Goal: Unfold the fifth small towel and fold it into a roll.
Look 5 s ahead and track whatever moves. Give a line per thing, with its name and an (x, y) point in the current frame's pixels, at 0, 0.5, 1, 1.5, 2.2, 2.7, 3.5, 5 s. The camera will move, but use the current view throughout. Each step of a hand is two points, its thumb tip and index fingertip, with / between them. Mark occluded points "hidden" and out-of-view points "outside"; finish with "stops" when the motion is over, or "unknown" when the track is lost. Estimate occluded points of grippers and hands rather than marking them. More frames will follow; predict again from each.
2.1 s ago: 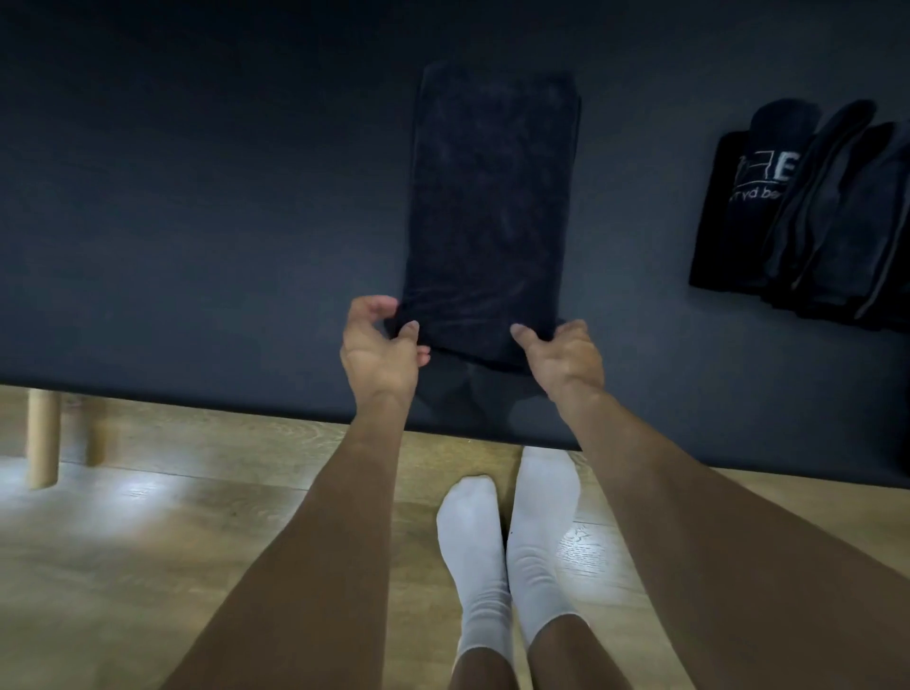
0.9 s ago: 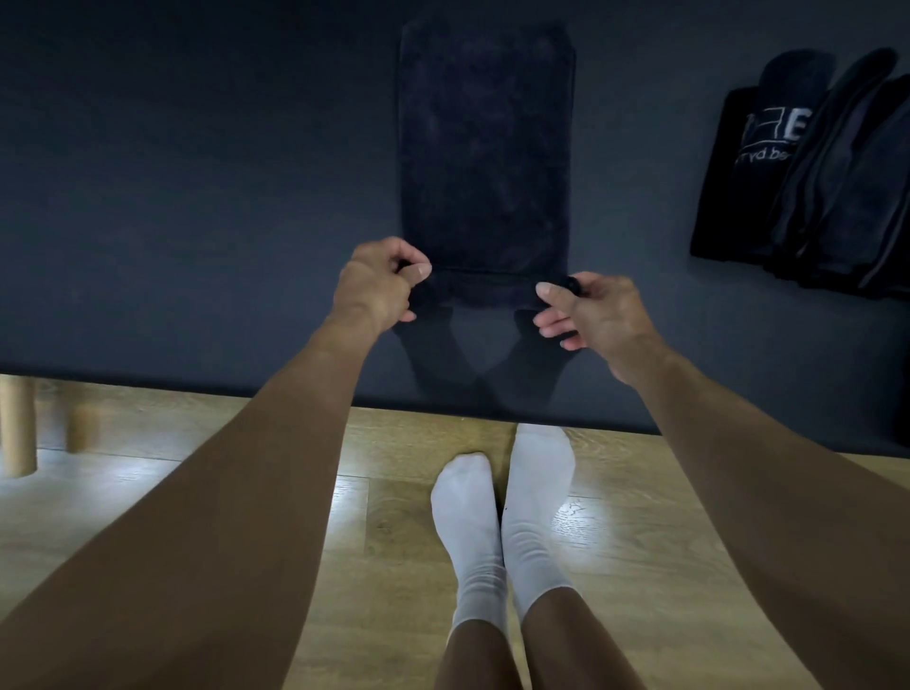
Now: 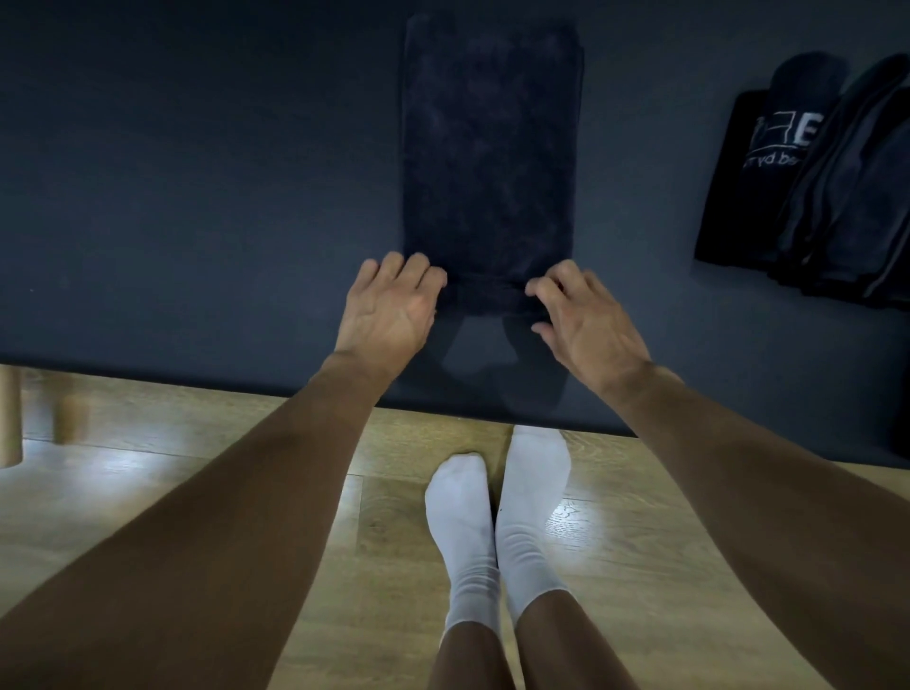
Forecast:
small navy towel: (491, 174) (490, 160) (490, 153) (488, 155) (482, 155) (485, 144) (489, 116) (495, 114)
left hand: (421, 307)/(425, 280) (430, 254)/(439, 248) (421, 242)/(417, 225) (432, 243)/(432, 225) (439, 207)/(435, 197) (458, 215)/(447, 168) (452, 130)/(450, 85) (456, 150)/(450, 64)
right hand: (540, 322)/(535, 287) (533, 292)/(527, 254) (546, 229)/(547, 219) (554, 266)/(537, 228) (499, 253)/(490, 209) (483, 164)/(476, 153) (485, 116)/(478, 90) (479, 128)/(477, 68)

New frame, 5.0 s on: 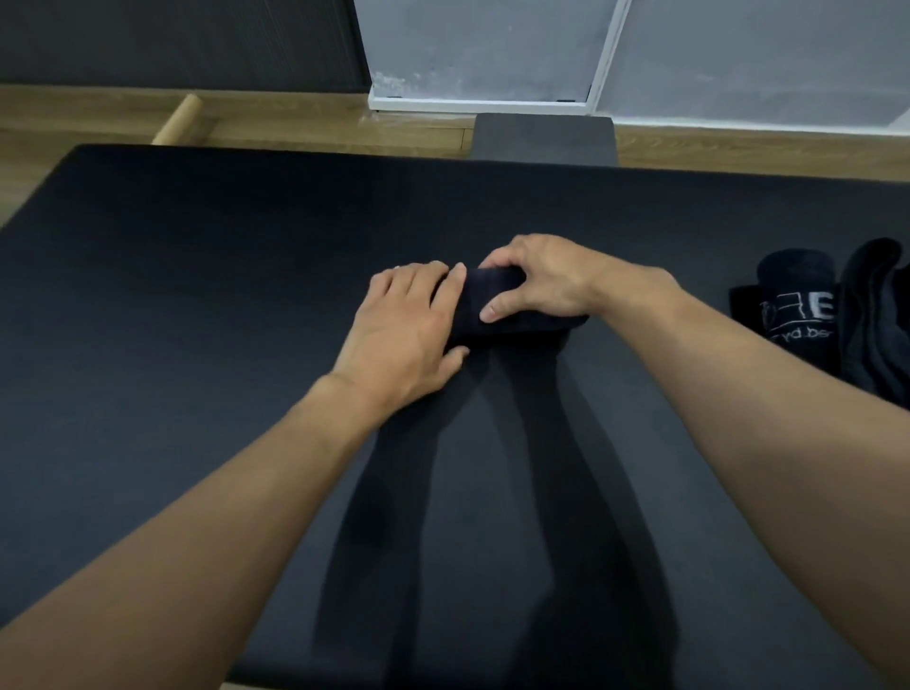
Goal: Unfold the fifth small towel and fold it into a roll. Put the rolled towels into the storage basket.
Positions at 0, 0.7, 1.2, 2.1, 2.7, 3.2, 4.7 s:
small navy towel: (491, 303) (568, 295) (694, 284) (727, 327) (719, 300) stops
left hand: (455, 340)/(446, 270) (579, 263)/(554, 294) (737, 306)/(702, 345) (877, 381)/(800, 348) outside outside outside
right hand: (476, 318)/(472, 274) (582, 311)/(596, 295) (772, 320)/(763, 306) outside unknown

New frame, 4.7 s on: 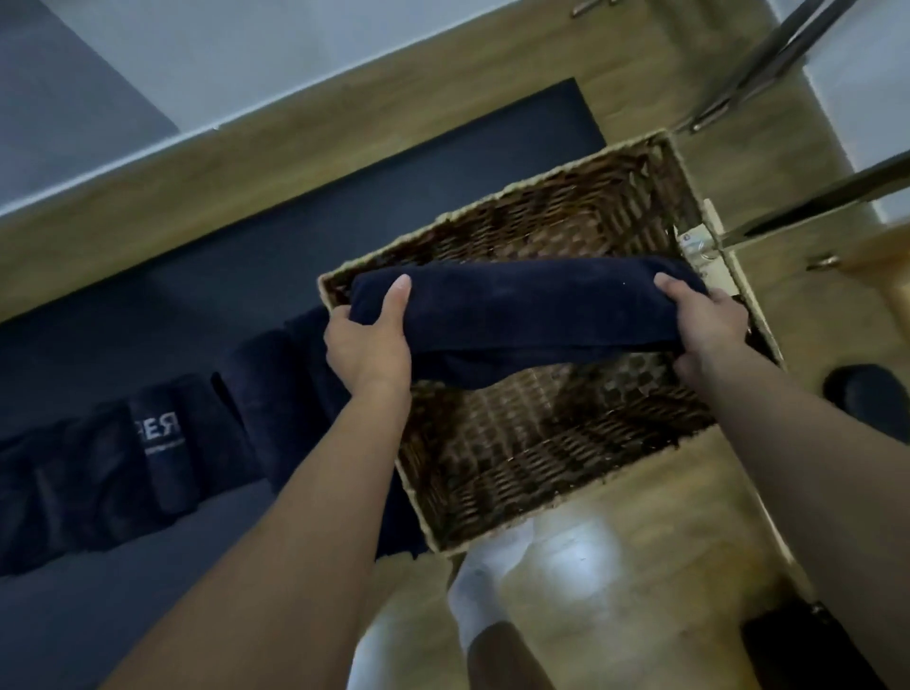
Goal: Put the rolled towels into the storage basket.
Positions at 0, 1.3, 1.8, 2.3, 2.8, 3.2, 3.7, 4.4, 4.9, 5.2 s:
large rolled navy towel: (526, 316) (497, 279) stops
large rolled navy towel: (277, 401) (277, 401) (277, 401) (306, 453) (280, 449) (165, 395) (521, 358) (523, 333) (517, 338) (527, 333)
left hand: (398, 274)/(378, 300) (392, 318)/(402, 349) (273, 375)/(278, 358) (290, 373)/(241, 332) (244, 359)/(205, 341) outside (364, 352)/(356, 394) (436, 374)/(423, 375) (444, 369)/(408, 389) (370, 343)/(386, 343)
right hand: (652, 272)/(676, 279) (580, 226)/(624, 239) (375, 420)/(383, 419) (342, 515)/(341, 546) (323, 522)/(328, 522) (292, 445)/(351, 437) (641, 321)/(665, 308) (597, 290)/(609, 270) (584, 293)/(624, 253) (414, 353)/(447, 325)

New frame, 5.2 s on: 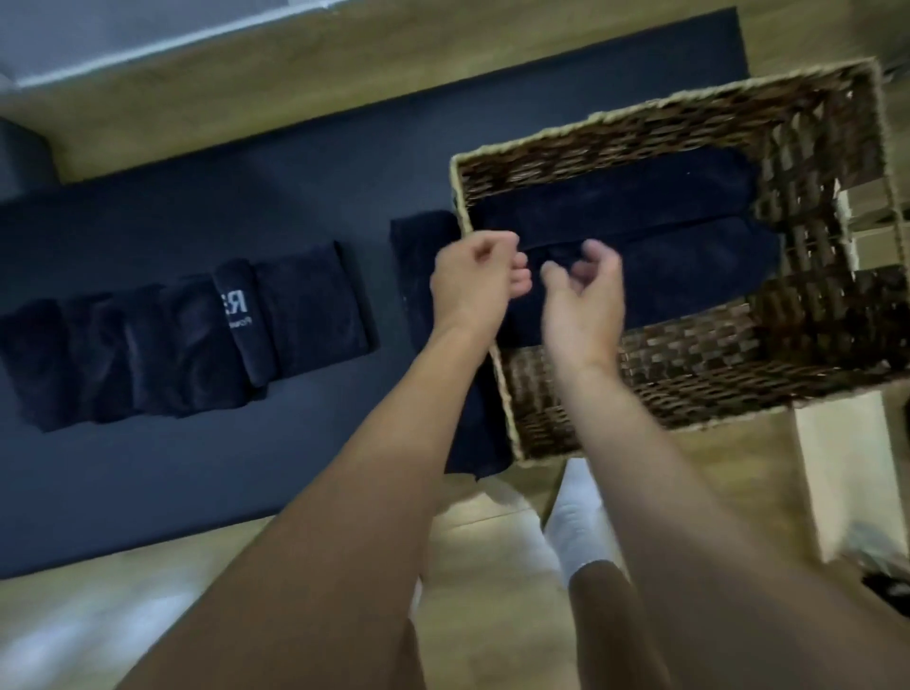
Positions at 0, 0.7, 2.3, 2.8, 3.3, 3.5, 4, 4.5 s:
large rolled navy towel: (434, 306) (451, 339) (728, 346) (635, 362) stops
left hand: (504, 245)/(521, 247) (456, 252)/(394, 256) (631, 372)/(599, 376) unknown
right hand: (546, 265)/(580, 244) (482, 409)/(461, 439) (850, 306)/(858, 297) (732, 329)/(759, 317) (728, 341)/(765, 283) (663, 314)/(693, 275) (285, 309)/(293, 306) (252, 313)/(257, 304)

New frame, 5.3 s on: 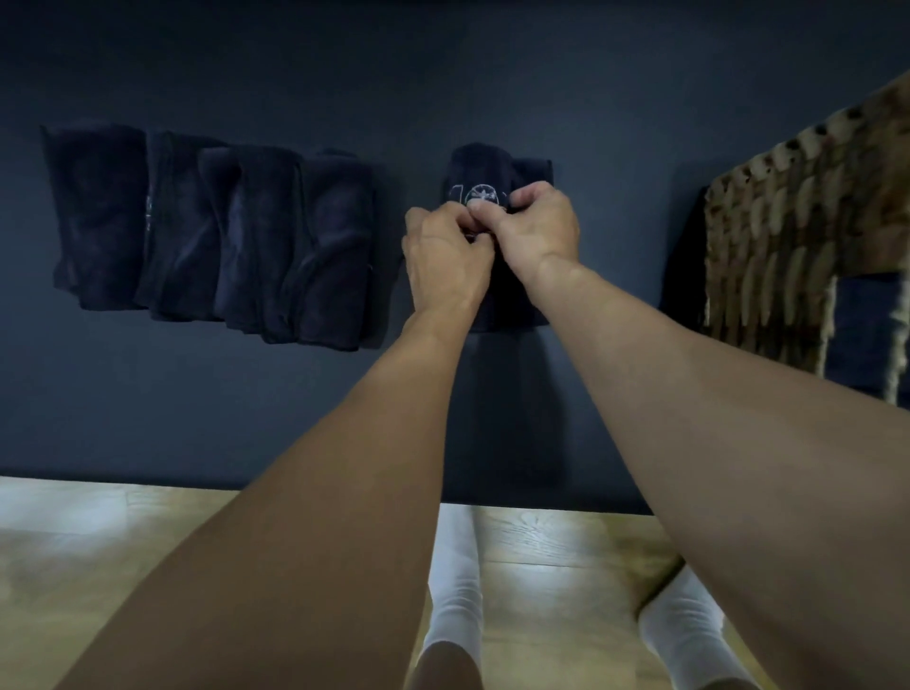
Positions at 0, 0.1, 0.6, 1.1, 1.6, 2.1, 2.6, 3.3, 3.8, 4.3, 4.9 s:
small navy towel with white logo: (491, 228) (501, 230) (543, 242) (719, 201) outside (840, 259) hidden hidden hidden hidden outside
small navy towel: (333, 249) (333, 249) (333, 249) (333, 249) (333, 249) (333, 249) (333, 249) (334, 235) (358, 229) (889, 77) outside
left hand: (481, 225)/(478, 228) (481, 223)/(480, 217) (582, 241)/(525, 237) (829, 212)/(772, 187) outside outside/(897, 359) outside (341, 300)/(291, 276) (383, 289)/(336, 277) outside/(875, 174) outside
right hand: (480, 197)/(509, 198) (497, 200)/(520, 198) (579, 219)/(572, 231) (814, 57)/(744, 102) outside (882, 175)/(889, 181) outside (312, 209)/(368, 208) (333, 220)/(368, 225) outside outside

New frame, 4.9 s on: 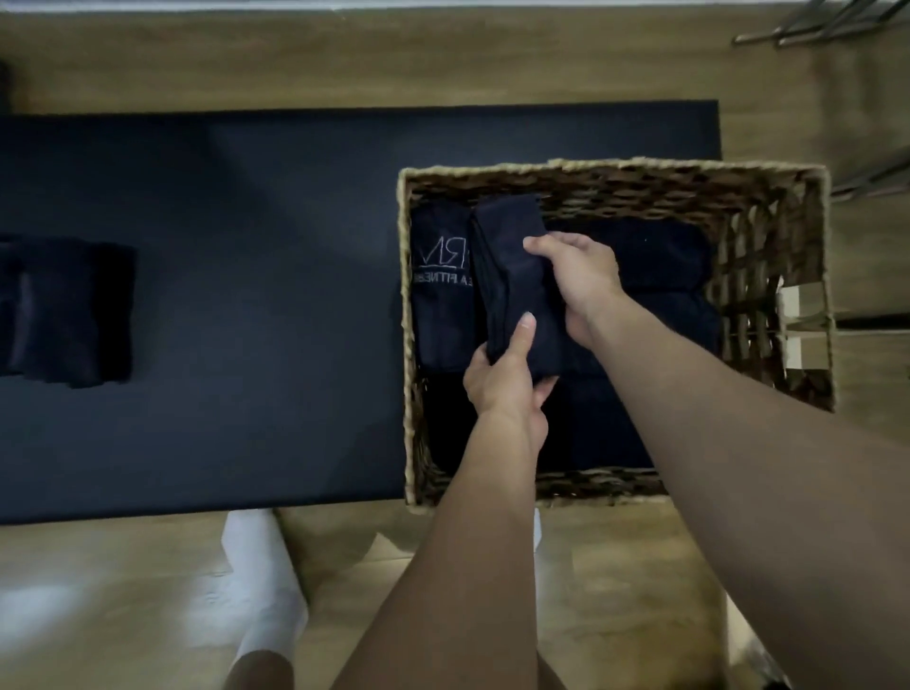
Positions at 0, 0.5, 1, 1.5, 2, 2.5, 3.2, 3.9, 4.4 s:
small navy towel: (57, 310) (57, 310) (57, 310) (33, 307) (57, 299) (156, 250) (593, 271) (551, 255) hidden
left hand: (543, 317)/(520, 324) (500, 330)/(500, 362) (154, 320)/(173, 306) (9, 345)/(11, 369) (44, 333)/(63, 348) (162, 310)/(189, 300) (598, 320)/(599, 342) (472, 303)/(497, 309) outside/(0, 355)
right hand: (520, 239)/(534, 239) (488, 256)/(526, 243) (156, 245)/(191, 228) outside/(62, 274) (16, 294)/(70, 292) (119, 220)/(176, 211) (574, 258)/(590, 249) (491, 207)/(542, 166) outside/(46, 263)

